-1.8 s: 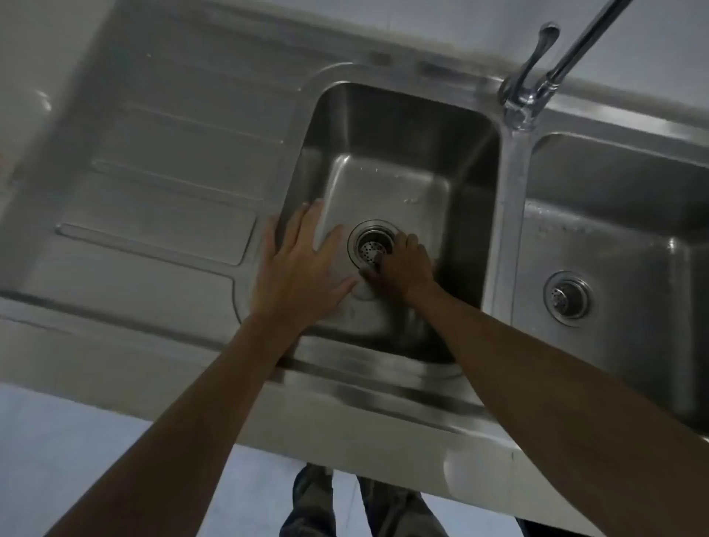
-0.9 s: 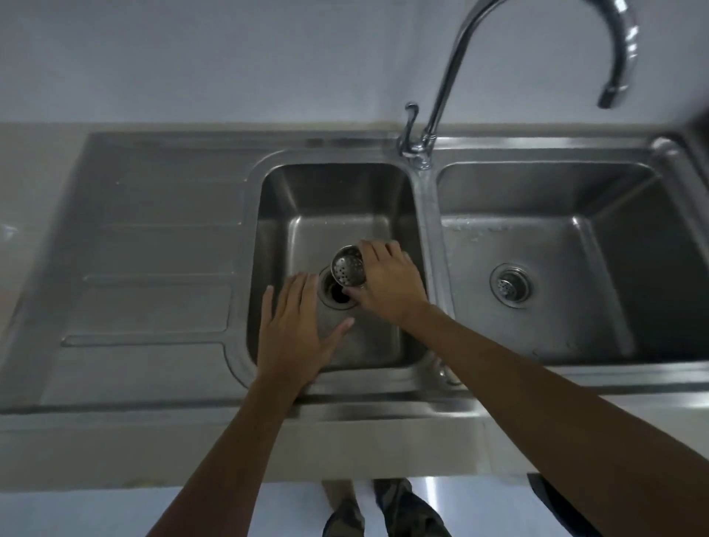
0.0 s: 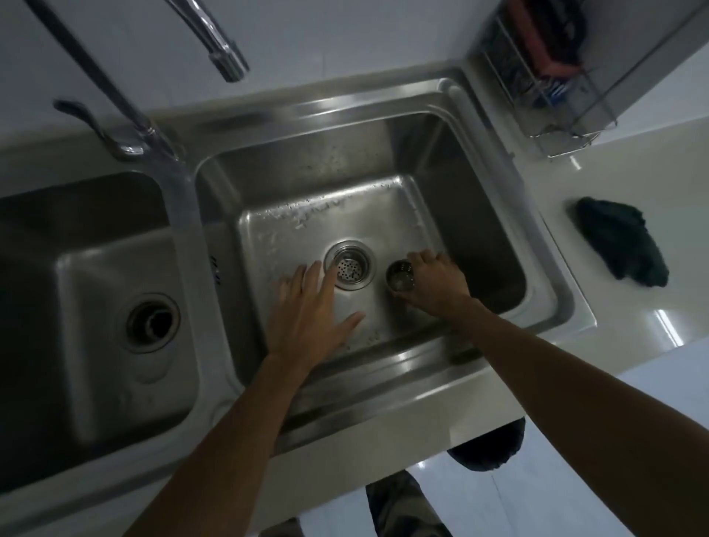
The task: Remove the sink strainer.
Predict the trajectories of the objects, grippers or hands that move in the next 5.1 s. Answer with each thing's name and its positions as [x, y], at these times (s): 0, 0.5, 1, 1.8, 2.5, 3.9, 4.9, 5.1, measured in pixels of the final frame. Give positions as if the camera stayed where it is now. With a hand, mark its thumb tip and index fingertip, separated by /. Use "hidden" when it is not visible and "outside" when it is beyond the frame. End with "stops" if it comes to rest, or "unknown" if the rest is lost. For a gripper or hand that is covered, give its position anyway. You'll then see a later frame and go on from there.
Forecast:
perforated metal sink strainer cup: [350, 267] [350, 267] [348, 266] [336, 278] [330, 300] [350, 289] [345, 292] [344, 292]
thin red toothpick: hidden hidden hidden hidden hidden hidden [447, 177] [445, 202]
left hand: [362, 311]/[330, 265] [353, 306]/[321, 272] [350, 297]/[317, 266] [334, 305]/[299, 267] [329, 318]/[296, 276] [568, 200]/[531, 144] [383, 281]/[349, 240] [354, 321]/[329, 270]
right hand: [394, 292]/[412, 258] [371, 283]/[378, 250] [353, 287]/[361, 266] [336, 302]/[337, 253] [333, 321]/[332, 277] [593, 150]/[629, 100] [453, 177]/[451, 172] [384, 250]/[382, 243]

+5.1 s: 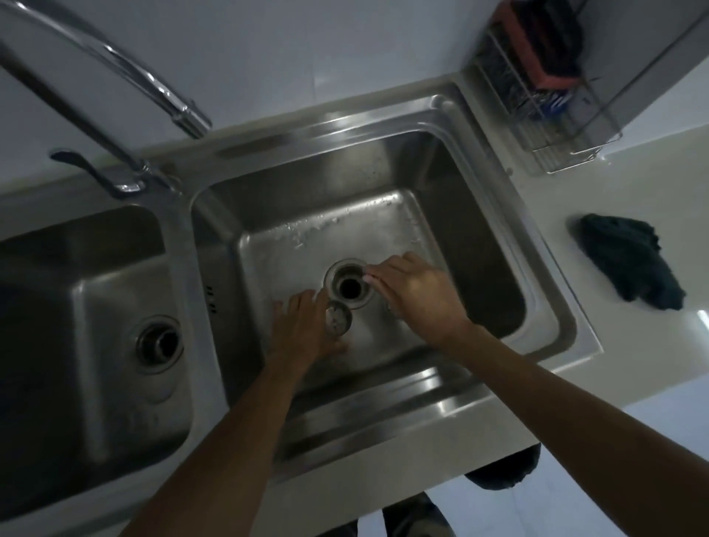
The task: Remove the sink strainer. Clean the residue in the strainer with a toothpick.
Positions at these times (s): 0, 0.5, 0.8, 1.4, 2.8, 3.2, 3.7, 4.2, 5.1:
perforated metal sink strainer cup: [336, 319] [383, 305] [642, 390] [673, 507] [534, 467] [518, 461] stops
thin red toothpick: [428, 233] [425, 295] [645, 366] [658, 509] [513, 469] [510, 466] [502, 465] [514, 468] [512, 466]
left hand: [349, 344]/[325, 292] [392, 330]/[377, 276] [582, 390]/[561, 304] [618, 496]/[623, 444] [494, 460]/[513, 436] [479, 454]/[498, 433] [487, 453]/[499, 427] [487, 453]/[499, 432] [498, 441]/[489, 428]
right hand: [370, 280]/[370, 271] [425, 298]/[422, 290] [652, 374]/[643, 357] [658, 521]/[661, 512] [518, 478]/[512, 469] [517, 479]/[514, 473] [507, 470]/[504, 463] [517, 471]/[515, 465] [518, 473]/[514, 467]

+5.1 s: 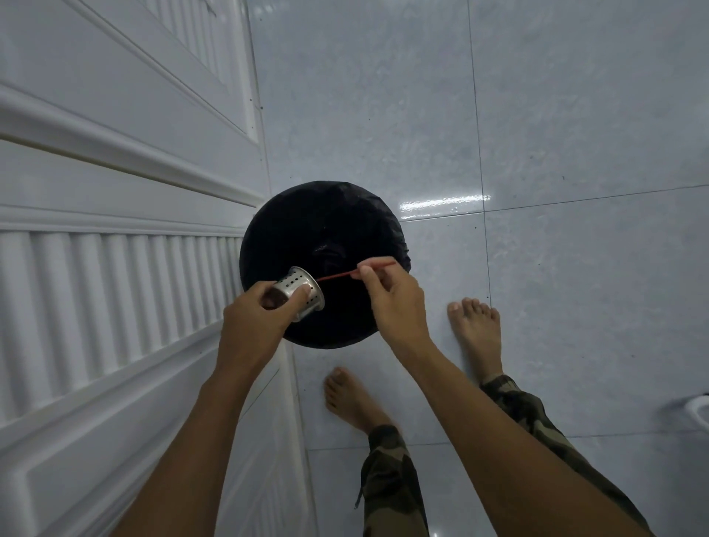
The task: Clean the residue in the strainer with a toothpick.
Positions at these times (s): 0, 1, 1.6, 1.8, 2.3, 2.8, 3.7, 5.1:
perforated metal sink strainer cup: hidden hidden hidden hidden hidden hidden outside [324, 282]
thin red toothpick: [354, 271] [367, 264] [377, 91] hidden hidden hidden hidden [350, 274]
left hand: [303, 289]/[290, 288] [322, 299]/[291, 274] [296, 233]/[151, 170] unknown
right hand: [367, 267]/[360, 266] [372, 256]/[369, 255] [427, 87]/[396, 76] unknown

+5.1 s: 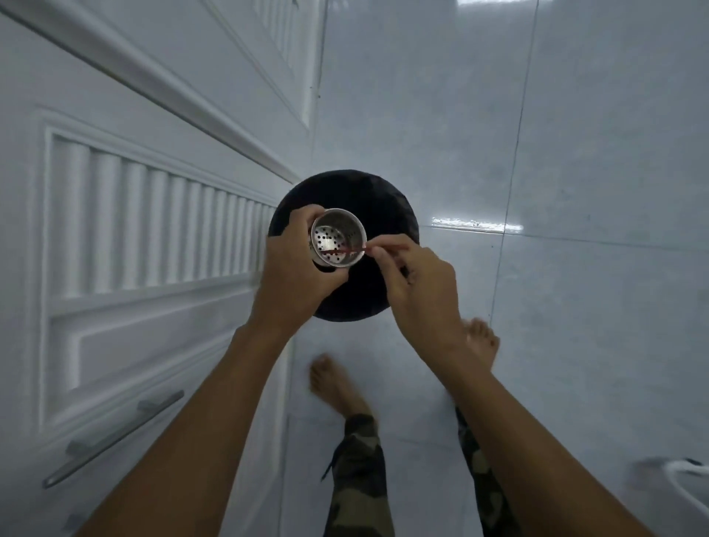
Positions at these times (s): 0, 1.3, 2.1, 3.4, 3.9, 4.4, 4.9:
perforated metal sink strainer cup: [337, 238] [323, 265] [330, 262] [315, 259] [318, 262] [305, 259] [130, 139]
thin red toothpick: [361, 249] [368, 267] [379, 254] [358, 246] [361, 253] [369, 260] [351, 122]
left hand: [353, 270]/[327, 214] [333, 289]/[327, 242] [337, 268]/[324, 245] [322, 274]/[313, 238] [324, 271]/[310, 241] [324, 279]/[292, 227] [283, 206]/[134, 105]
right hand: [381, 246]/[371, 241] [380, 266]/[375, 263] [390, 252]/[384, 252] [362, 241]/[353, 244] [372, 247]/[368, 247] [378, 258]/[376, 252] [400, 130]/[377, 119]

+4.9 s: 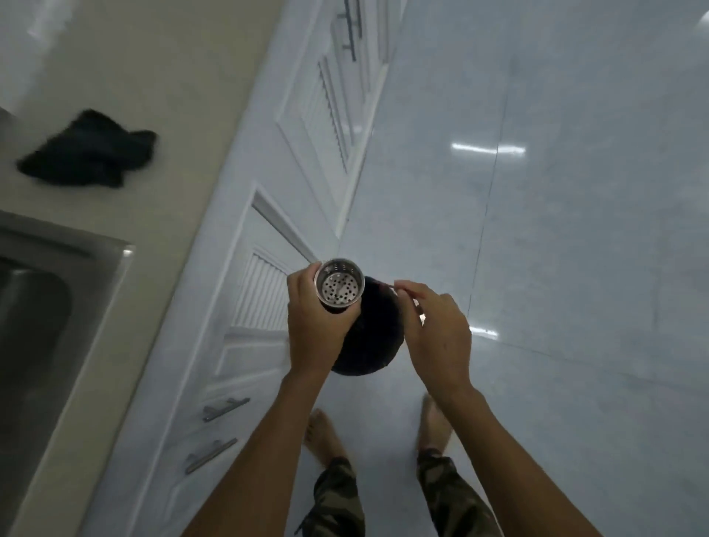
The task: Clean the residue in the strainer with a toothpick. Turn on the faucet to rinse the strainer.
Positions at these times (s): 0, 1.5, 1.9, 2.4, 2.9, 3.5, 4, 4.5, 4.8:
perforated metal sink strainer cup: [339, 285] [61, 387] [60, 389] stops
thin red toothpick: [391, 286] outside outside outside hidden hidden hidden hidden hidden
left hand: [362, 303]/[324, 266] [81, 393]/[45, 380] [6, 353]/outside outside outside outside outside outside outside
right hand: [404, 292]/[398, 284] outside outside outside outside outside outside outside outside

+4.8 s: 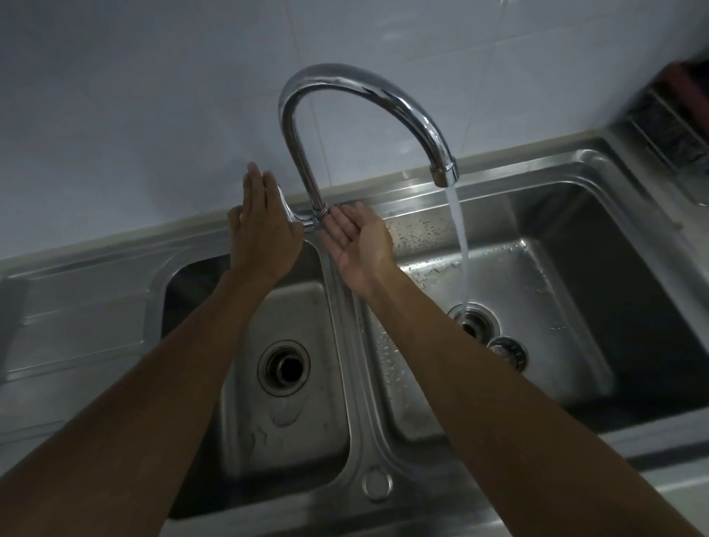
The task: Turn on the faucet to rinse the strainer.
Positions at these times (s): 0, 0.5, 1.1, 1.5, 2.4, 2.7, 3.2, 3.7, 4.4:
perforated metal sink strainer cup: [506, 355] [506, 355] [472, 297] [460, 313] [470, 305] [472, 305] [475, 308] [477, 304] hidden
left hand: [293, 220]/[264, 174] [433, 339]/[413, 291] [438, 343]/[410, 304] [437, 342]/[406, 307] [440, 342]/[409, 309] stops
right hand: [352, 209]/[337, 211] [480, 334]/[482, 307] [462, 316]/[476, 284] [454, 333]/[466, 296] [460, 328]/[472, 287] [463, 326]/[476, 284] [470, 292]/[460, 309] [483, 290]/[459, 313] [499, 359]/[517, 315]

